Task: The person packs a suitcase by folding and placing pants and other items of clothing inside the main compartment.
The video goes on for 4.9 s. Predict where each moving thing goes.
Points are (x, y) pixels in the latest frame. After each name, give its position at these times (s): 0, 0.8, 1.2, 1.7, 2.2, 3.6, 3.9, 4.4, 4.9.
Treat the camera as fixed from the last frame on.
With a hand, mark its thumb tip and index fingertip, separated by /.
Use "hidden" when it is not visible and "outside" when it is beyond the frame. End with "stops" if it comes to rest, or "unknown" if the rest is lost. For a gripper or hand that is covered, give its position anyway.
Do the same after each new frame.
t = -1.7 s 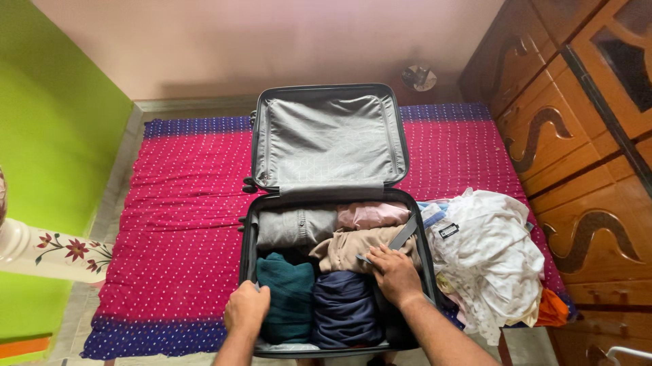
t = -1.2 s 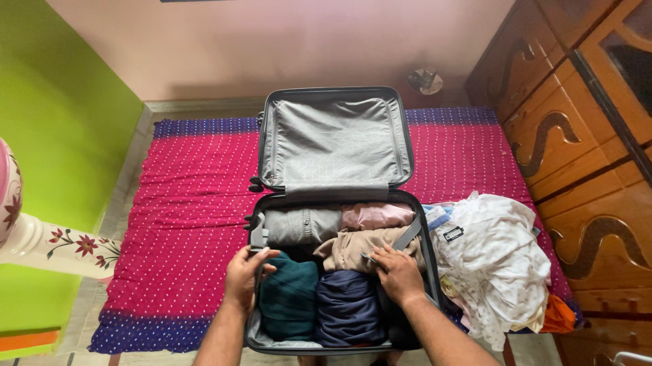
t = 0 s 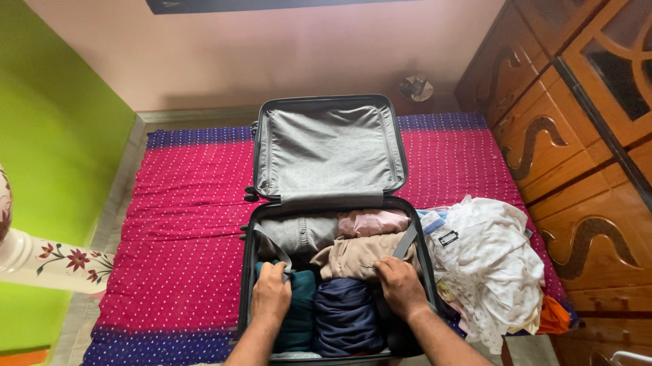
grey suitcase strap with buckle: (277, 254) (306, 266) (279, 246) (280, 245) (276, 245) (280, 245) (281, 245) (279, 243) (276, 240)
left hand: (291, 275)/(286, 264) (306, 272)/(305, 266) (327, 273)/(327, 272) (333, 268)/(332, 266) (325, 270)/(327, 268) (335, 282)/(325, 231) (335, 283)/(330, 230) (335, 283)/(334, 238) (333, 275)/(329, 264)
right hand: (377, 273)/(375, 265) (370, 271)/(371, 264) (358, 265)/(359, 261) (353, 263)/(349, 260) (363, 261)/(362, 256) (345, 266)/(351, 262) (345, 268)/(350, 261) (344, 273)/(347, 269) (348, 278)/(349, 264)

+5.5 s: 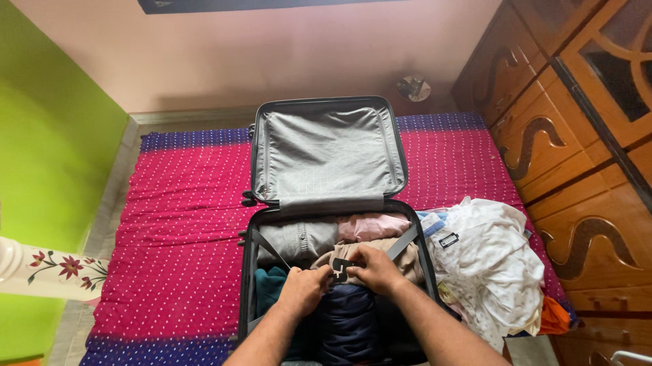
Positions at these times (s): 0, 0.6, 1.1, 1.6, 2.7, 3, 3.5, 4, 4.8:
grey suitcase strap with buckle: (273, 252) (276, 255) (277, 255) (277, 254) (286, 261) (292, 264) stops
grey suitcase strap with buckle: (398, 246) (400, 249) (399, 249) (398, 250) (384, 258) (393, 260) stops
left hand: (329, 282)/(327, 279) (333, 285)/(335, 284) (330, 282)/(338, 282) (333, 278)/(335, 286) (335, 299)/(331, 274) (333, 300)/(330, 273) (329, 298)/(326, 263) (336, 291)/(333, 259) (379, 293)/(381, 255)
right hand: (348, 270)/(352, 262) (350, 274)/(349, 270) (348, 278)/(345, 276) (348, 281)/(347, 280) (351, 295)/(341, 278) (347, 299)/(341, 277) (340, 296)/(344, 267) (345, 289)/(352, 258) (389, 288)/(401, 262)

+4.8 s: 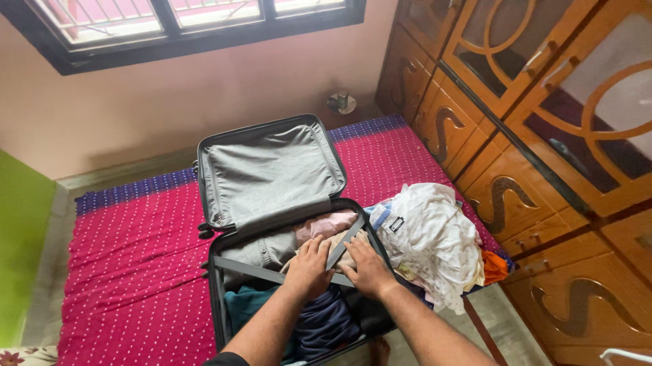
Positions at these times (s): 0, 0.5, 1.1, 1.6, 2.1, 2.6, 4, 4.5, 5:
white patterned shirt: (431, 234) (431, 234) (431, 234) (431, 234) (431, 234) (431, 234) (427, 231) (425, 230) (441, 221)
left hand: (334, 273)/(327, 239) (365, 271)/(364, 236) (398, 264)/(401, 232) (409, 257)/(410, 227) (401, 249)/(405, 223) (403, 241)/(404, 220) (385, 238)/(395, 212) (405, 230)/(399, 219) (418, 223)/(425, 216)
right hand: (342, 267)/(347, 242) (377, 264)/(383, 240) (425, 259)/(433, 240) (427, 258)/(437, 238) (422, 255)/(428, 237) (413, 253)/(417, 235) (406, 233)/(407, 230) (424, 230)/(431, 217) (434, 246)/(440, 231)

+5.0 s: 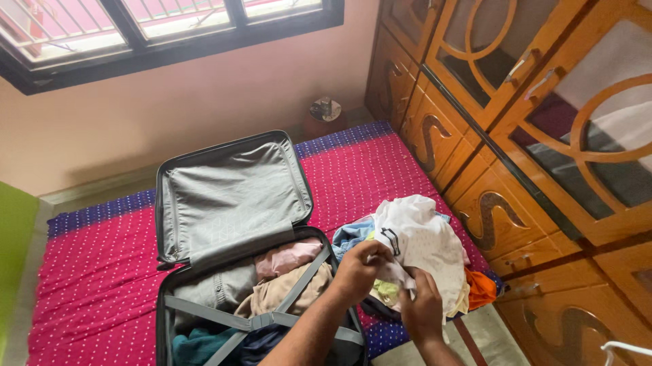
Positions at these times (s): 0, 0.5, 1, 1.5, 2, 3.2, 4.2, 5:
white patterned shirt: (420, 246) (399, 241) (358, 226) (261, 196) (202, 241) (118, 321) (237, 315) (232, 342)
left hand: (380, 262)/(387, 255) (359, 246)/(358, 224) (298, 197)/(295, 187) (128, 126)/(129, 114) (115, 224)/(99, 182) outside (154, 290)/(149, 256) (202, 294)/(203, 285)
right hand: (400, 285)/(407, 268) (417, 248)/(414, 236) (389, 195)/(388, 183) (277, 115)/(265, 93) (160, 71)/(145, 54) (210, 213)/(211, 204) (283, 247)/(275, 242) (242, 284)/(245, 264)

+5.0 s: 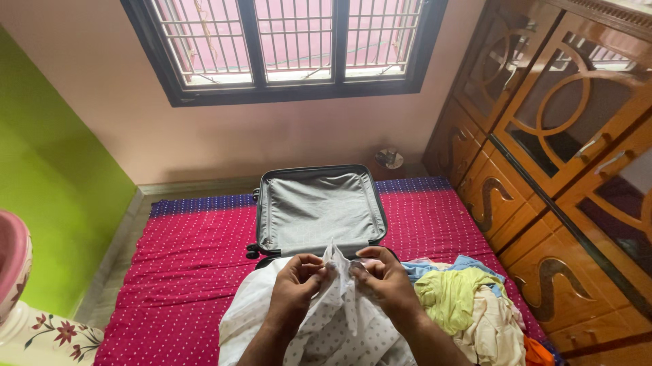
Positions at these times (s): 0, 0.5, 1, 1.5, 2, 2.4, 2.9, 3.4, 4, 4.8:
left hand: (324, 269)/(322, 264) (326, 275)/(323, 262) (327, 271)/(329, 274) (320, 272)/(322, 264) (322, 275)/(315, 243) (323, 273)/(325, 267) (325, 278)/(324, 270) (319, 283)/(316, 275) (326, 274)/(327, 268) (325, 270)/(325, 263)
right hand: (356, 270)/(356, 256) (345, 278)/(339, 265) (341, 279)/(338, 269) (345, 279)/(344, 252) (349, 274)/(350, 249) (351, 272)/(349, 263) (343, 281)/(340, 274) (345, 281)/(340, 269) (339, 283)/(333, 275) (335, 289)/(329, 262)

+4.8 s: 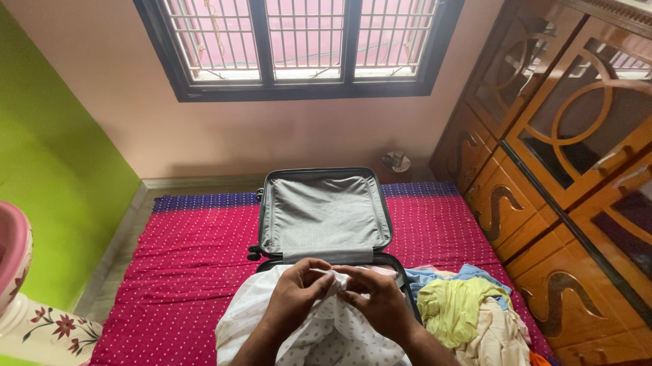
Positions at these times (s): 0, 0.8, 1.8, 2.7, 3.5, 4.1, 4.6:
left hand: (330, 277)/(330, 269) (331, 293)/(316, 261) (335, 295)/(338, 285) (334, 291)/(333, 284) (321, 287)/(317, 286) (316, 344)/(314, 312) (315, 311)/(321, 313)
right hand: (339, 297)/(334, 269) (338, 297)/(339, 289) (349, 293)/(345, 283) (344, 293)/(340, 284) (343, 309)/(347, 303) (355, 291)/(349, 290) (353, 294)/(348, 287)

